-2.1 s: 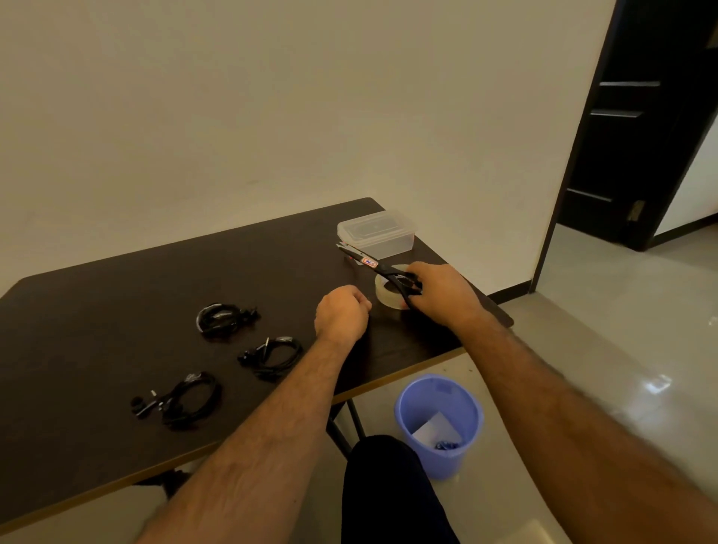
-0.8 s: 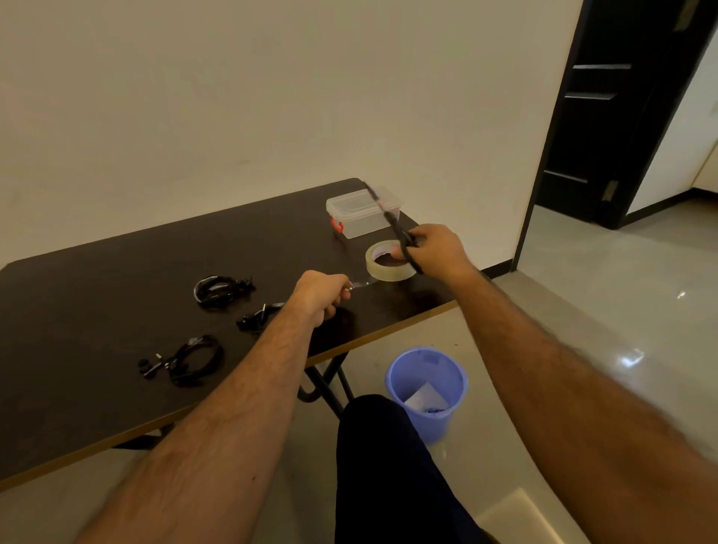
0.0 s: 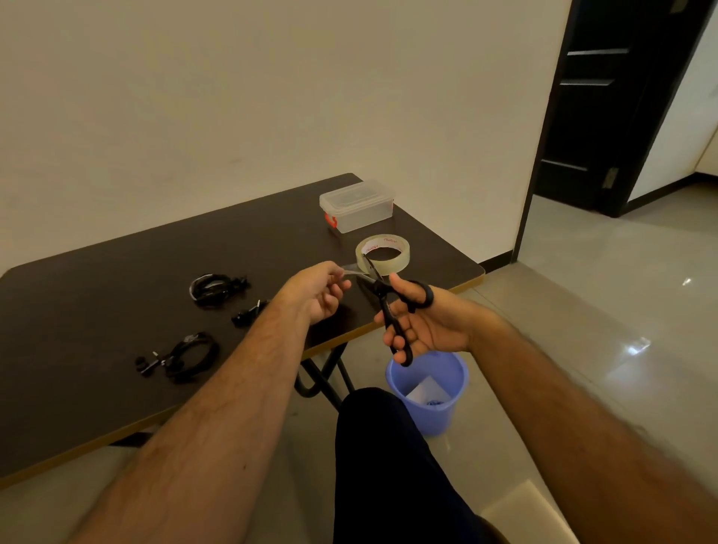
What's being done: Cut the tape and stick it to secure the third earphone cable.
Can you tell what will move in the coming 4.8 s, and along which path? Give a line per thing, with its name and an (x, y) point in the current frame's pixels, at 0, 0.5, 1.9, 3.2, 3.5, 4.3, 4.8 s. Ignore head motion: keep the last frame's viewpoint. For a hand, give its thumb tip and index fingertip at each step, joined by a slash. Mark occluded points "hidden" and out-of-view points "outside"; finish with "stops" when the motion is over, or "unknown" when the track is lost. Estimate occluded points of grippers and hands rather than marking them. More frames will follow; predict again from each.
black-handled scissors: (386, 296) (380, 295) (386, 274) (399, 273) stops
piece of clear tape: (355, 273) (344, 269) (330, 269) (337, 238) (248, 229) (187, 237) (204, 237)
left hand: (343, 278)/(346, 280) (335, 279)/(340, 283) (330, 268)/(333, 277) (330, 241)/(337, 247) (237, 238)/(237, 244) (185, 240)/(186, 243) (193, 243)/(203, 243)
right hand: (389, 279)/(376, 324) (376, 289)/(374, 319) (392, 296)/(407, 277) (338, 217)/(335, 245) (251, 228)/(250, 246) (186, 236)/(188, 237) (211, 231)/(213, 238)

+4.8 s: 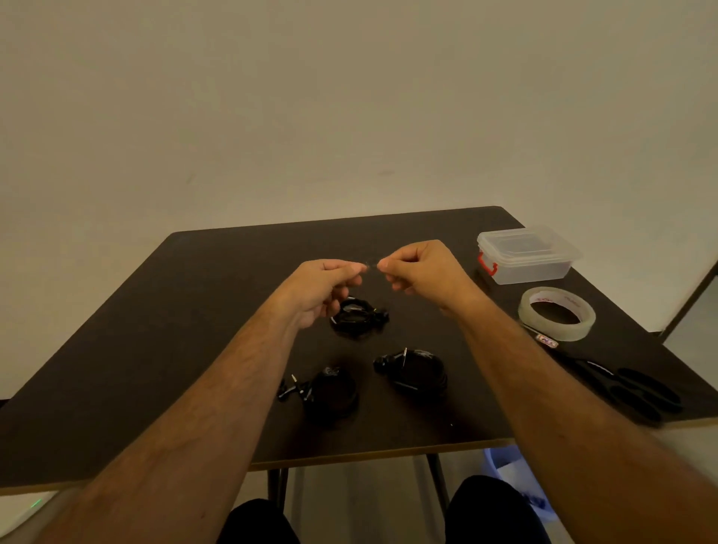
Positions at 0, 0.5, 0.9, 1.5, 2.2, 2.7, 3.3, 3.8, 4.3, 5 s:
piece of clear tape: (371, 266) (393, 268) (387, 274) (355, 268) (355, 245) (374, 277) (502, 255) (459, 258) (454, 279) hidden
coiled black earphones: (357, 317) (358, 315) (357, 317) (352, 310) (358, 300) (393, 379) (451, 362) (511, 401) (517, 429) (498, 467)
left hand: (359, 269)/(366, 270) (357, 306)/(365, 291) (356, 306)/(355, 305) (356, 296)/(353, 294) (357, 266)/(351, 294) (378, 293)/(379, 334) (407, 244)/(409, 271) (434, 233)/(423, 272) (453, 250)/(463, 302) (439, 316)/(437, 349)
right hand: (382, 261)/(380, 269) (404, 263)/(401, 270) (397, 269)/(395, 274) (354, 299)/(360, 272) (364, 282)/(363, 247) (387, 318)/(387, 270) (516, 259)/(528, 268) (465, 263)/(478, 268) (478, 257)/(497, 282) (490, 316)/(498, 355)

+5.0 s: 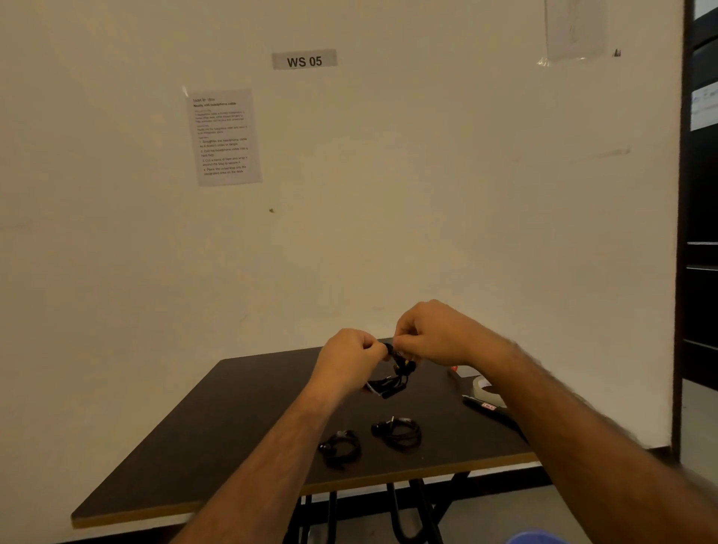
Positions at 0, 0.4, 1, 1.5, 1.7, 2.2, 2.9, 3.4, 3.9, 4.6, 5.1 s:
left hand: (381, 346)/(384, 363) (395, 350)/(396, 364) (404, 345)/(403, 346) (401, 340)/(401, 328) (400, 339)/(404, 331) (380, 330)/(383, 347) (373, 334)/(377, 356) (378, 334)/(385, 358) (389, 336)/(393, 351) (380, 336)/(383, 367) (375, 343)/(383, 358)
right hand: (395, 340)/(402, 356) (402, 348)/(399, 360) (405, 350)/(405, 359) (397, 344)/(399, 360) (395, 343)/(395, 357) (388, 346)/(380, 331) (373, 355)/(377, 339) (383, 336)/(383, 344) (392, 344)/(398, 350) (379, 342)/(370, 337) (378, 353)/(374, 351)

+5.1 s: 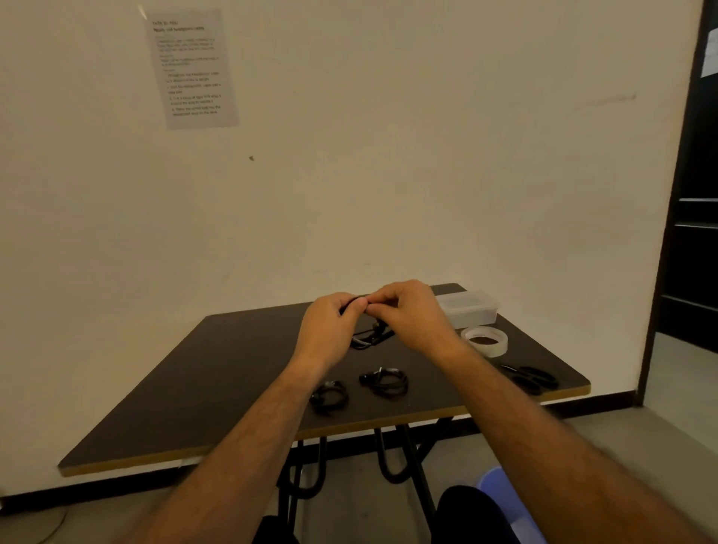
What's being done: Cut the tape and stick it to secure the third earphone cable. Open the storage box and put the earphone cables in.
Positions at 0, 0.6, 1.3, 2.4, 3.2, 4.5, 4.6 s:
coiled black earphones: (369, 328) (341, 350) (342, 358) hidden hidden (344, 366) (344, 366)
clear box with red latches: (468, 315) (468, 315) (468, 315) (468, 315) (442, 319) (377, 340) (376, 338)
clear plastic lid: (467, 302) (467, 302) (467, 302) (467, 302) (440, 306) (377, 326) (376, 325)
left hand: (363, 294)/(371, 309) (334, 324)/(343, 333) (334, 352)/(335, 349) (399, 304)/(396, 305) (415, 309)/(414, 313) (347, 334)/(345, 336) (347, 334)/(344, 335)
right hand: (366, 304)/(362, 302) (344, 333)/(342, 336) (349, 346)/(350, 349) (428, 298)/(433, 302) (464, 307)/(471, 308) (407, 321)/(406, 328) (408, 321)/(406, 326)

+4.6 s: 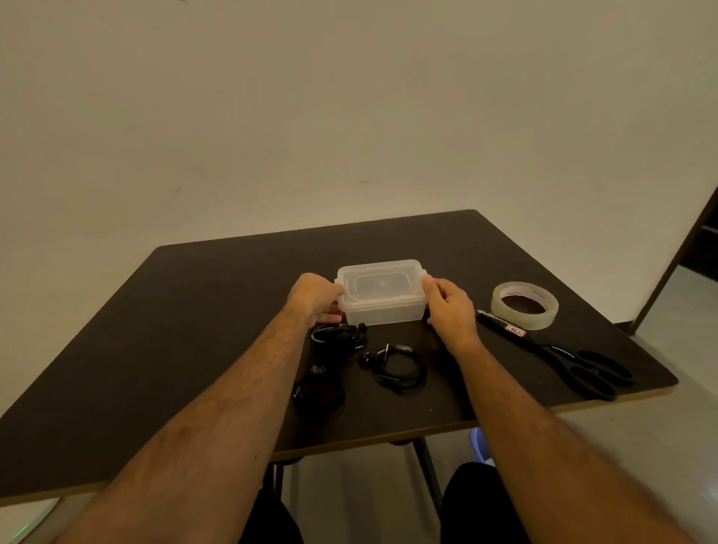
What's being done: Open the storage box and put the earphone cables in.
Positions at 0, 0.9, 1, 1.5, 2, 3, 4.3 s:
coiled black earphones: (395, 366) (395, 366) (395, 366) (395, 366) (395, 366) (392, 365) (384, 298)
clear plastic lid: (381, 283) (377, 265) (362, 241) (260, 285) (255, 324) stops
left hand: (341, 293)/(337, 291) (333, 268)/(327, 260) (314, 253)/(309, 244) (222, 305)/(218, 300) (218, 352)/(224, 342) (350, 304)/(351, 299) (375, 283)/(370, 282)
right hand: (426, 279)/(421, 282) (443, 271)/(427, 263) (442, 271)/(428, 265) (431, 275)/(426, 281) (438, 288)/(437, 297) (396, 340)/(397, 341) (392, 279)/(393, 274)

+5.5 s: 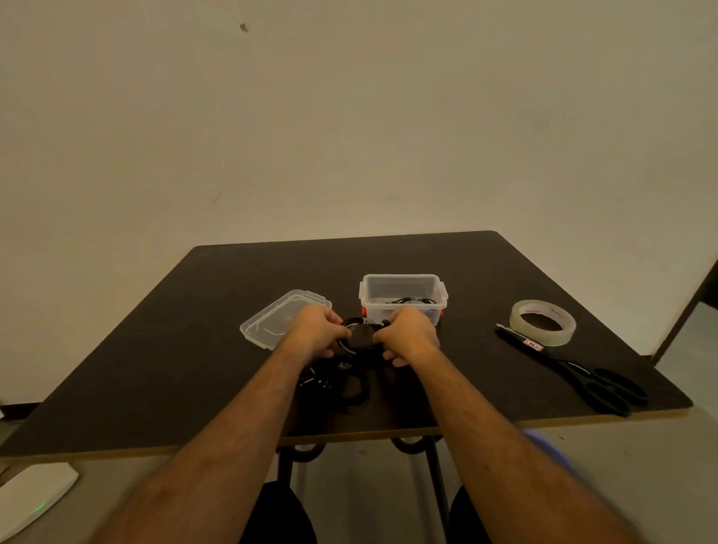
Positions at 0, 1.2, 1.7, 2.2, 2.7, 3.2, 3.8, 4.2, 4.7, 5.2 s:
coiled black earphones: (360, 337) (387, 302) (400, 301) (400, 301) hidden hidden hidden hidden hidden hidden
coiled black earphones: (339, 384) (339, 384) (339, 384) (356, 357) (407, 270) (406, 291) (402, 291) (402, 291) (402, 291) hidden
clear plastic lid: (283, 319) (283, 319) (283, 319) (283, 319) (283, 319) (283, 319) (298, 316) (307, 295) (391, 233) (397, 286)
left hand: (348, 333)/(343, 327) (372, 278)/(365, 276) (332, 352)/(334, 347) (352, 341)/(353, 339) (399, 258)/(398, 255) (360, 263)/(361, 263) (331, 327)/(325, 323) (319, 280)/(316, 280) (365, 238)/(371, 242) (359, 281)/(357, 280)
right hand: (378, 336)/(384, 331) (401, 290)/(410, 282) (352, 362)/(364, 357) (375, 336)/(375, 338) (420, 258)/(420, 264) (417, 281)/(424, 284) (387, 272)/(388, 272) (378, 253)/(385, 254) (382, 272)/(402, 203) (409, 317)/(389, 262)

